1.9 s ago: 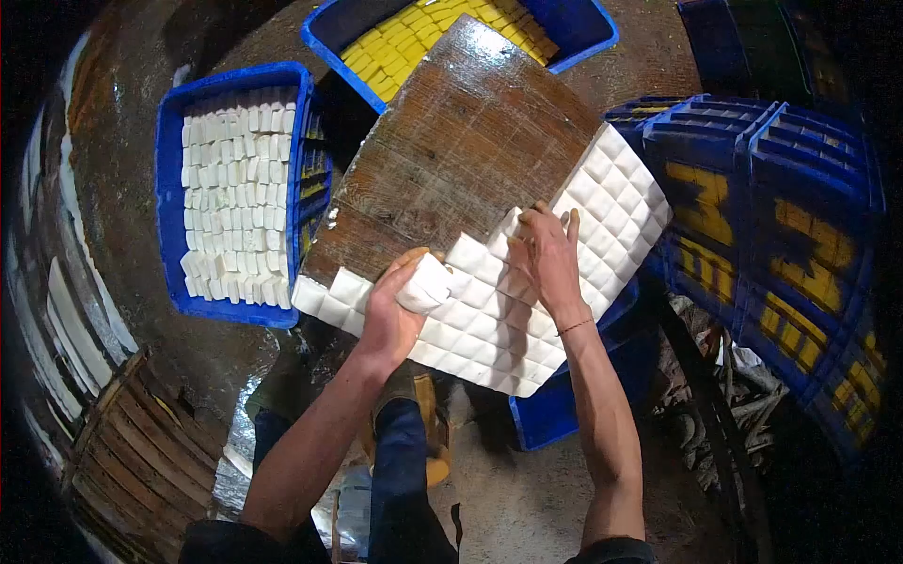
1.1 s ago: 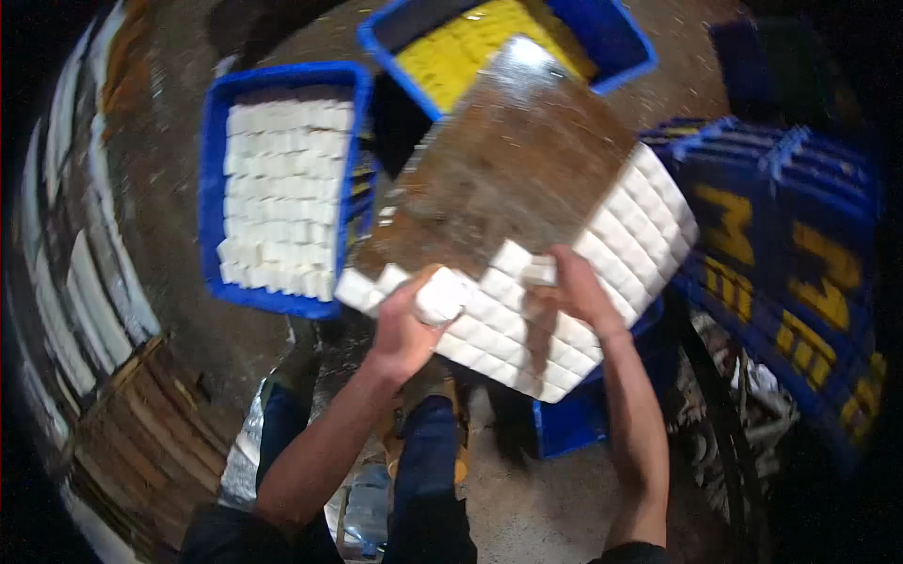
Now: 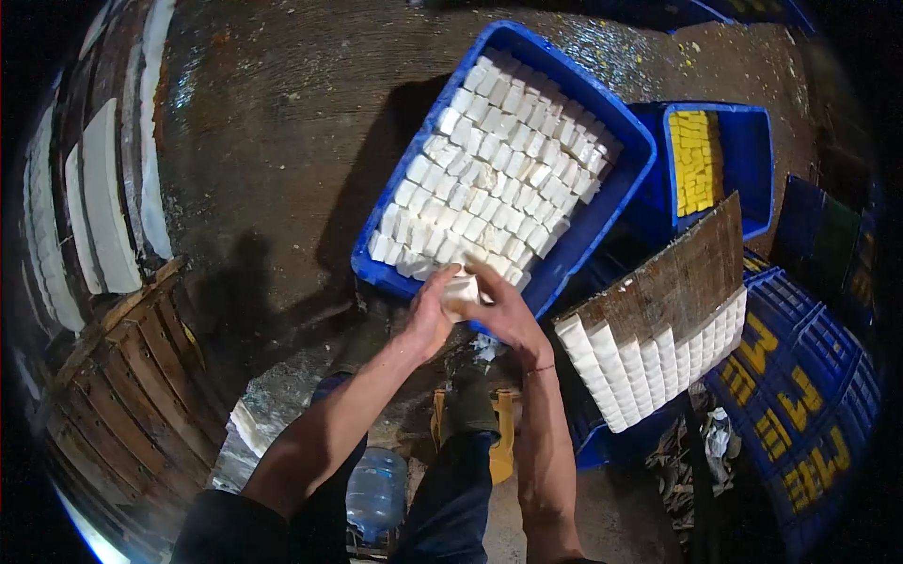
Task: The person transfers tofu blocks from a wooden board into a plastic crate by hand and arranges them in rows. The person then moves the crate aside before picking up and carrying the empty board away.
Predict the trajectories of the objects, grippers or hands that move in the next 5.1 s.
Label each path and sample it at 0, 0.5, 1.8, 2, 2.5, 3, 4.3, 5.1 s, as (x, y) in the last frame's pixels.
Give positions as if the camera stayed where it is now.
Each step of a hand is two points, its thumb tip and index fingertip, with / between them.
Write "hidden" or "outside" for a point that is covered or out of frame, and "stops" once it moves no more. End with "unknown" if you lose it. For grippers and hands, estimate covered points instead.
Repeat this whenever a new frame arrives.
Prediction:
stack of white tofu blocks: (618, 424) (618, 424) (620, 430) (613, 421) (611, 417) (619, 438) (540, 400) (454, 310)
stack of white tofu blocks: hidden hidden hidden hidden hidden (641, 428) (618, 422) (492, 297)
left hand: (446, 266)/(462, 264) (453, 235)/(447, 220) (501, 292)/(502, 284) (504, 296)/(509, 284) (562, 307)/(578, 292) (630, 423)/(622, 416) (553, 385)/(555, 374) (446, 279)/(464, 279)
right hand: (455, 304)/(468, 260) (480, 264)/(496, 247) (625, 430)/(627, 429) (619, 421)/(622, 422) (616, 419)/(620, 417) (624, 451)/(634, 432) (614, 432)/(622, 409) (493, 296)/(514, 261)

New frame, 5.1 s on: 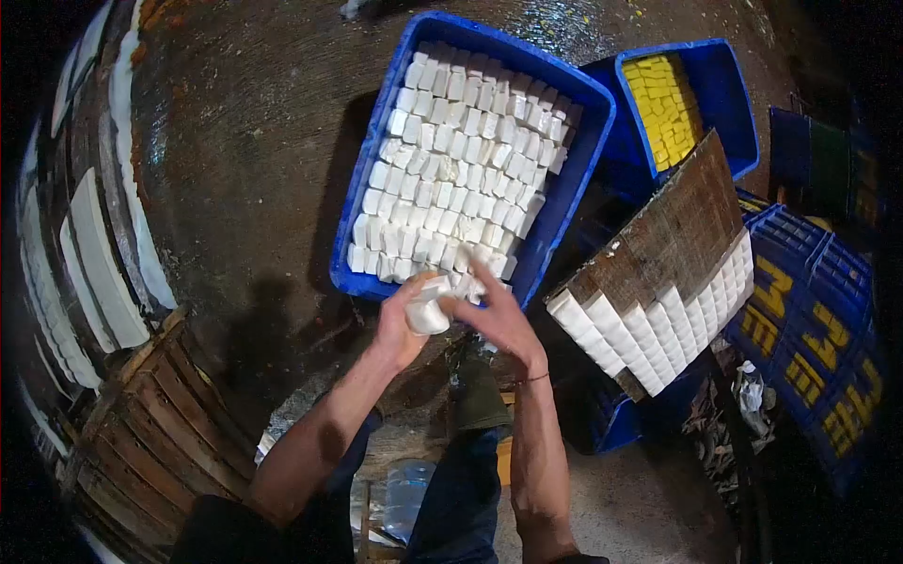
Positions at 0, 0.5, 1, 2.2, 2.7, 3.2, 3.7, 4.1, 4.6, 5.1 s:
stack of white tofu blocks: (430, 306) (375, 228) hidden hidden hidden hidden hidden hidden hidden hidden
stack of white tofu blocks: hidden hidden (625, 360) (620, 376) (498, 280) hidden hidden hidden hidden hidden
stack of white tofu blocks: (655, 388) (655, 388) (655, 388) (655, 388) (655, 388) (655, 388) (655, 388) (670, 380) (682, 380) (684, 376)
left hand: (415, 276)/(436, 273) (333, 247)/(345, 249) (403, 219)/(413, 206) (505, 266)/(507, 245) (485, 271)/(489, 255) (498, 282)/(515, 254) (501, 295)/(517, 263) (507, 295)/(528, 263) (613, 300)/(637, 266) (699, 372)/(691, 357)
right hand: (464, 285)/(484, 246) (371, 208)/(403, 188) (621, 339)/(627, 337) (623, 382)/(628, 363) (493, 272)/(498, 261) (656, 324)/(657, 311) (662, 384)/(663, 385) (677, 385)/(678, 386) (689, 382)/(690, 377) (690, 376)/(696, 372)

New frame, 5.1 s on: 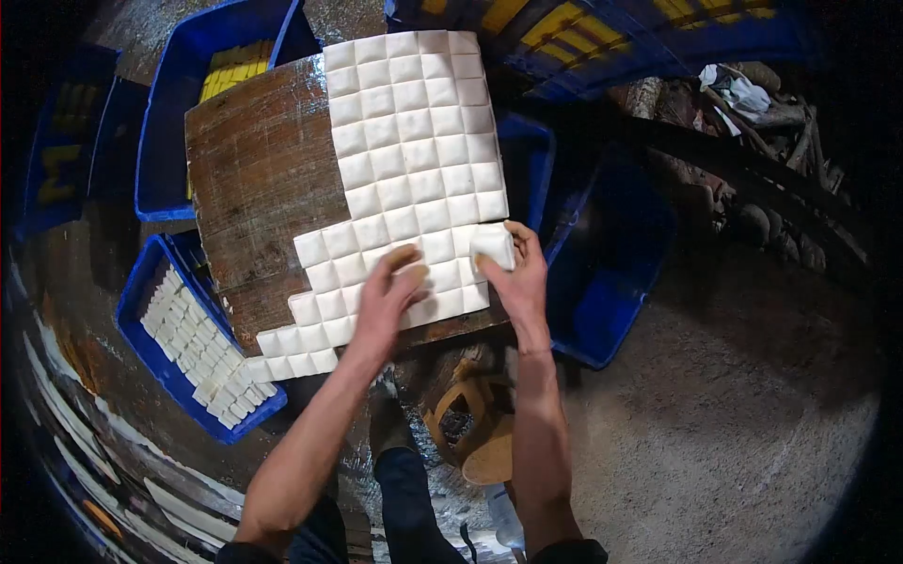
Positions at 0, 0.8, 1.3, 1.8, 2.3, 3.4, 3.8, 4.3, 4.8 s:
stack of white tofu blocks: (492, 251) (388, 272) (367, 281) (327, 320) (227, 440) (228, 378) hidden hidden hidden
stack of white tofu blocks: (491, 206) (491, 175) (491, 149) (464, 147) (175, 409) hidden hidden hidden hidden
stack of white tofu blocks: hidden hidden hidden hidden hidden hidden hidden (481, 120) (475, 90)
left hand: (417, 269)/(414, 250) (361, 256)/(382, 234) (340, 266)/(361, 245) (295, 308)/(315, 281) (201, 438)/(213, 420) (208, 400)/(205, 380) (220, 376)/(215, 357) (225, 380)/(218, 356) (207, 342)/(184, 317)
right hand: (479, 252)/(505, 224) (493, 174)/(512, 166) (491, 146)/(507, 138) (460, 145)/(474, 124) (179, 410)/(178, 384) (215, 382)/(217, 363) (199, 381)/(203, 356) (491, 121)/(516, 124) (468, 80)/(484, 87)

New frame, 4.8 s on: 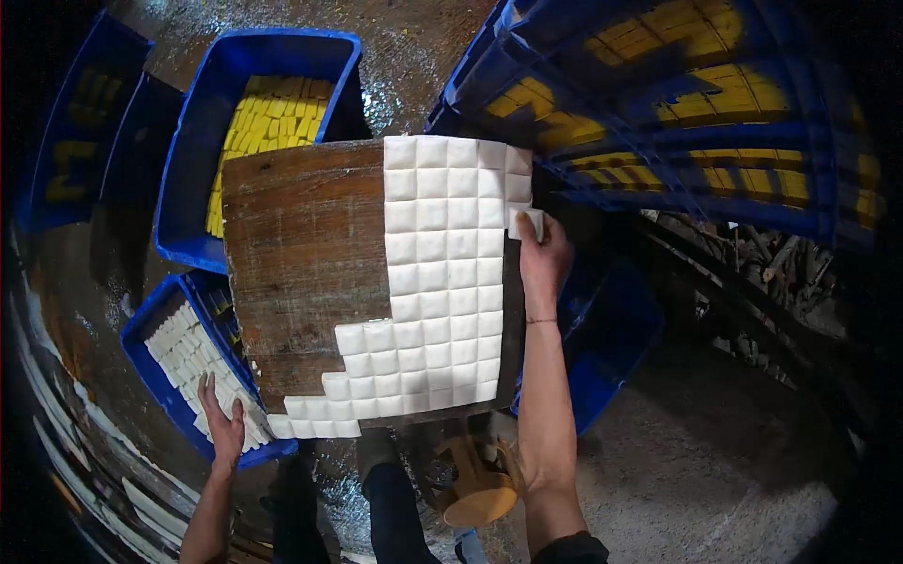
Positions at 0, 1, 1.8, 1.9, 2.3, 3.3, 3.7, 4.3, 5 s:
stack of white tofu blocks: (525, 224) (507, 193) (391, 246) (390, 252) (368, 270) (263, 442) (215, 484) (208, 460) (206, 422)
stack of white tofu blocks: hidden (521, 156) (497, 157) (492, 156) (497, 165) (305, 355) (229, 421) hidden hidden
left hand: (235, 400)/(212, 374) (415, 252)/(398, 224) (370, 225)/(390, 205) (369, 234)/(385, 213) (346, 255)/(360, 232) (239, 440)/(253, 412) (201, 484)/(207, 467) (207, 452)/(215, 441) (209, 442)/(195, 425)
right hand: (522, 215)/(532, 216) (501, 186)/(525, 171) (499, 165)/(501, 143) (488, 157)/(491, 136) (494, 172)/(492, 146) (292, 388)/(294, 326) (217, 422)/(224, 404) (204, 476)/(193, 446) (186, 409)/(194, 390)

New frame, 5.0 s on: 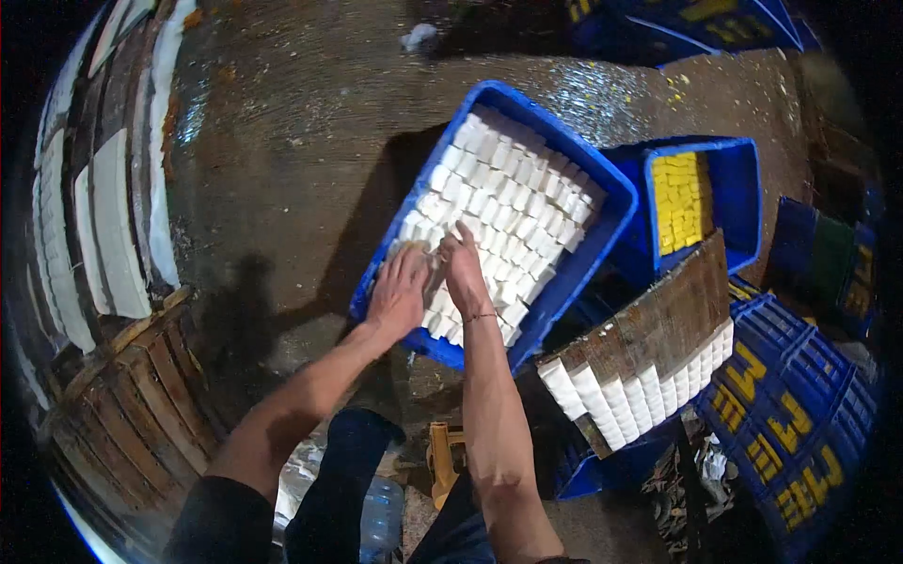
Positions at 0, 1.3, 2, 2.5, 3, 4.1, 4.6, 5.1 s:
stack of white tofu blocks: hidden (731, 337) (722, 363) (692, 358) (685, 374) (672, 379) (494, 377) (427, 316)
stack of white tofu blocks: hidden hidden hidden (715, 358) (715, 355) (684, 373) (539, 317) (481, 262)
left hand: (419, 290)/(423, 255) (514, 320)/(531, 302) (664, 320)/(675, 301) (683, 360)/(680, 345) (688, 357)/(694, 354) (670, 367)/(677, 357) (474, 363)/(495, 350) (413, 298)/(430, 288)
right hand: (444, 235)/(457, 224) (733, 339)/(738, 328) (722, 371)/(726, 349) (686, 368)/(696, 356) (715, 358)/(725, 346) (688, 385)/(694, 361) (545, 328)/(539, 302) (479, 257)/(492, 241)

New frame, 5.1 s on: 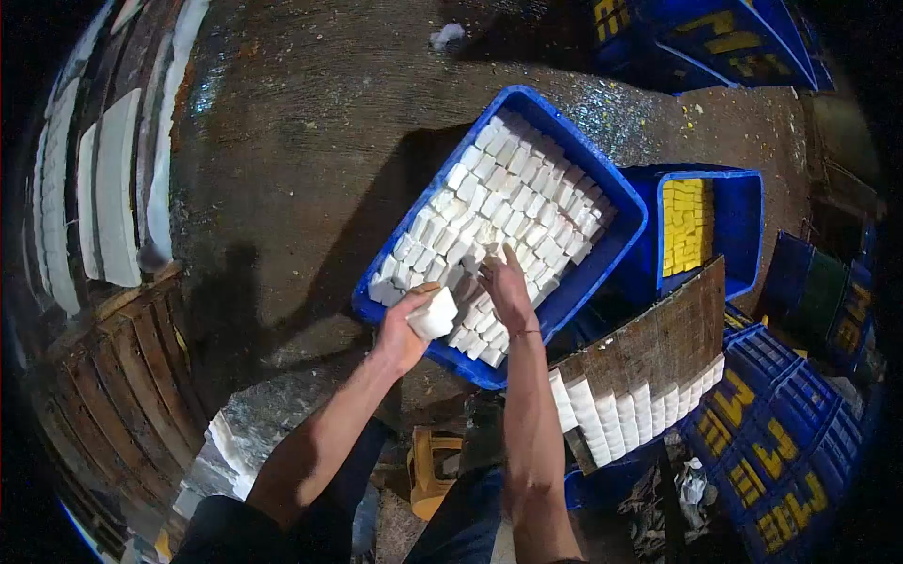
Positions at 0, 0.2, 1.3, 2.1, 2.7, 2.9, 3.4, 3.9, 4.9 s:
stack of white tofu blocks: (433, 313) (468, 306) hidden hidden hidden hidden hidden hidden hidden
stack of white tofu blocks: hidden hidden hidden (669, 402) (658, 414) (656, 417) (627, 429) (631, 428) (567, 400)
stack of white tofu blocks: hidden hidden hidden hidden hidden hidden (650, 419) (640, 430) (625, 421)
left hand: (421, 293)/(439, 284) (453, 284)/(472, 282) (510, 285)/(516, 269) (508, 294)/(519, 275) (646, 383)/(658, 365) (645, 410)/(647, 396) (632, 417)/(635, 410) (636, 416)/(639, 409) (562, 385)/(575, 376)
right hand: (488, 259)/(501, 245) (478, 306)/(491, 266) (576, 341)/(581, 315) (668, 405)/(680, 393) (651, 426)/(665, 405) (652, 425)/(661, 407) (643, 423)/(653, 414) (636, 439)/(642, 429) (623, 427)/(625, 404)

